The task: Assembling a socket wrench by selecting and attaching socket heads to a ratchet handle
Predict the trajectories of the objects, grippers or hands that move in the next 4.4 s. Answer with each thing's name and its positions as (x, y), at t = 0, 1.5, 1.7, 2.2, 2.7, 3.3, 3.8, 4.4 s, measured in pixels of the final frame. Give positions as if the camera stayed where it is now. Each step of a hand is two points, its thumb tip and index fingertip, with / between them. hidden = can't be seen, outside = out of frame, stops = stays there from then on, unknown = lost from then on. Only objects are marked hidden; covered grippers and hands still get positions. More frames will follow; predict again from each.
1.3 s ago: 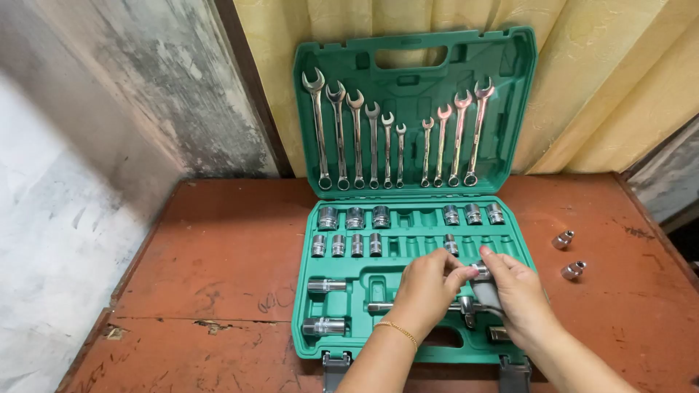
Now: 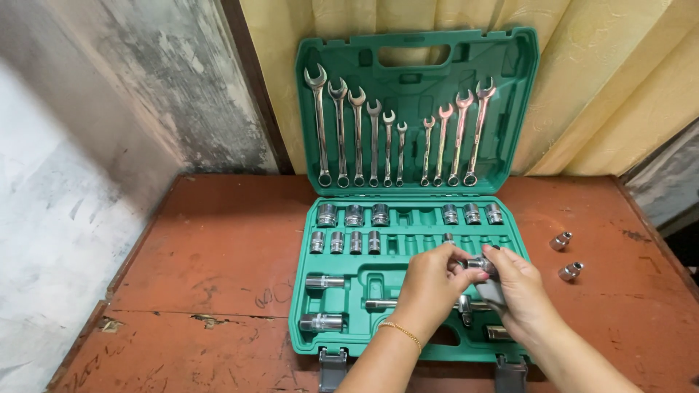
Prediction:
short chrome socket: (477, 264) (471, 271) (477, 270) (480, 267) (477, 275) (474, 273) (477, 274) (486, 279)
left hand: (487, 275)/(470, 265) (495, 282)/(464, 255) (472, 255)/(471, 293) (487, 274)/(467, 274) (487, 286)/(467, 272) (478, 279)/(470, 268) (474, 270)/(469, 272) (485, 276)/(475, 276)
right hand: (484, 246)/(495, 262) (479, 251)/(483, 262) (481, 247)/(487, 262) (487, 246)/(493, 258) (484, 253)/(490, 268) (484, 251)/(487, 266) (481, 254)/(487, 267) (489, 260)/(496, 271)

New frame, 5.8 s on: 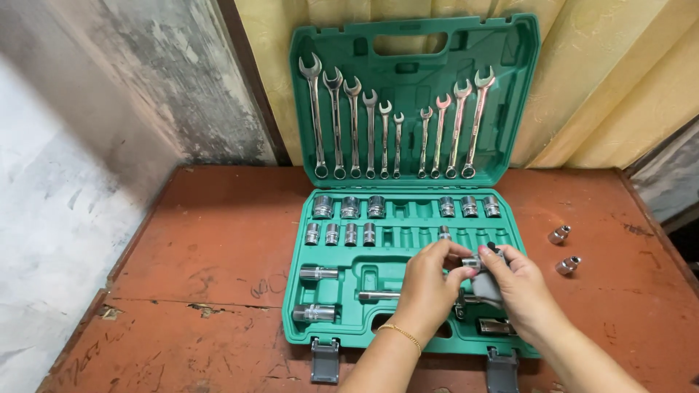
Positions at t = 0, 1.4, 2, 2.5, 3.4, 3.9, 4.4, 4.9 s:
short chrome socket: (471, 265) (474, 260) (470, 260) (457, 266) (452, 282) stops
left hand: (472, 271)/(468, 260) (478, 254)/(455, 240) (473, 252)/(461, 245) (460, 268)/(450, 262) (456, 291)/(448, 277) stops
right hand: (482, 248)/(486, 259) (483, 246)/(488, 253) (481, 246)/(484, 251) (494, 250)/(494, 255) (472, 272)/(472, 261) stops

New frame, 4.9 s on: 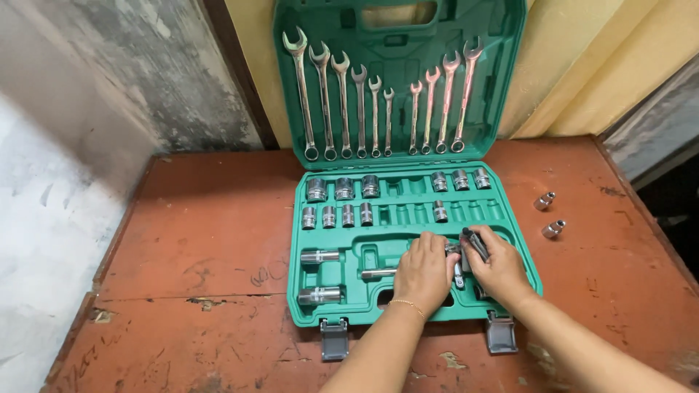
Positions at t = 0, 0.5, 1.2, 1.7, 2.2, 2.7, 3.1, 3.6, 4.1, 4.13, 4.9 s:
right hand: (463, 245)/(464, 232) (467, 239)/(467, 233) (470, 242)/(470, 234) (473, 232)/(475, 227) (463, 239)/(462, 231) stops

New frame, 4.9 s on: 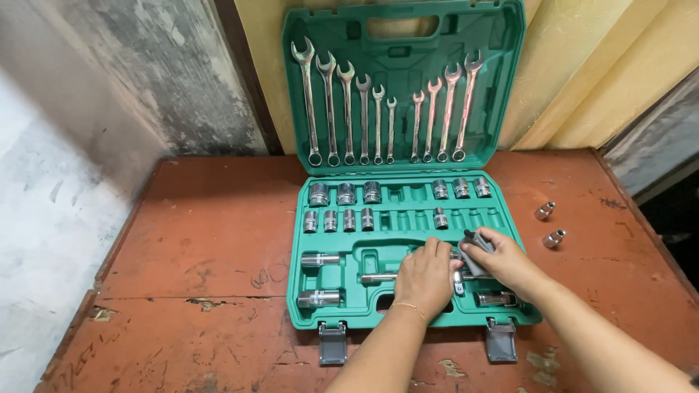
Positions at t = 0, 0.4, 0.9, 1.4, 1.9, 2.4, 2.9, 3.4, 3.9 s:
left hand: (459, 262)/(448, 255) (459, 263)/(449, 253) (460, 268)/(451, 254) (462, 263)/(454, 246) (460, 259)/(460, 248) (461, 260)/(451, 251) stops

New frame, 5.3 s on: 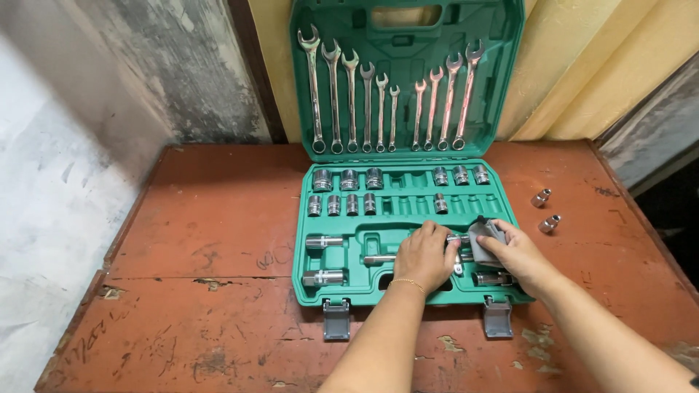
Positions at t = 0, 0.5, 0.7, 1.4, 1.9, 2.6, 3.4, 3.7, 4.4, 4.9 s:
gray tool with black tip: (486, 241) (488, 242) (486, 242) (487, 241) (469, 230) (467, 240) (470, 234) (482, 239) (465, 243) (466, 243)
right hand: (479, 239)/(479, 226) (479, 239)/(479, 226) (479, 240)/(480, 227) (480, 239)/(481, 226) (458, 230)/(460, 220) (469, 243)/(467, 233) (474, 239)/(470, 228) (478, 235)/(476, 236) (464, 248)/(461, 233) (465, 248)/(461, 231)

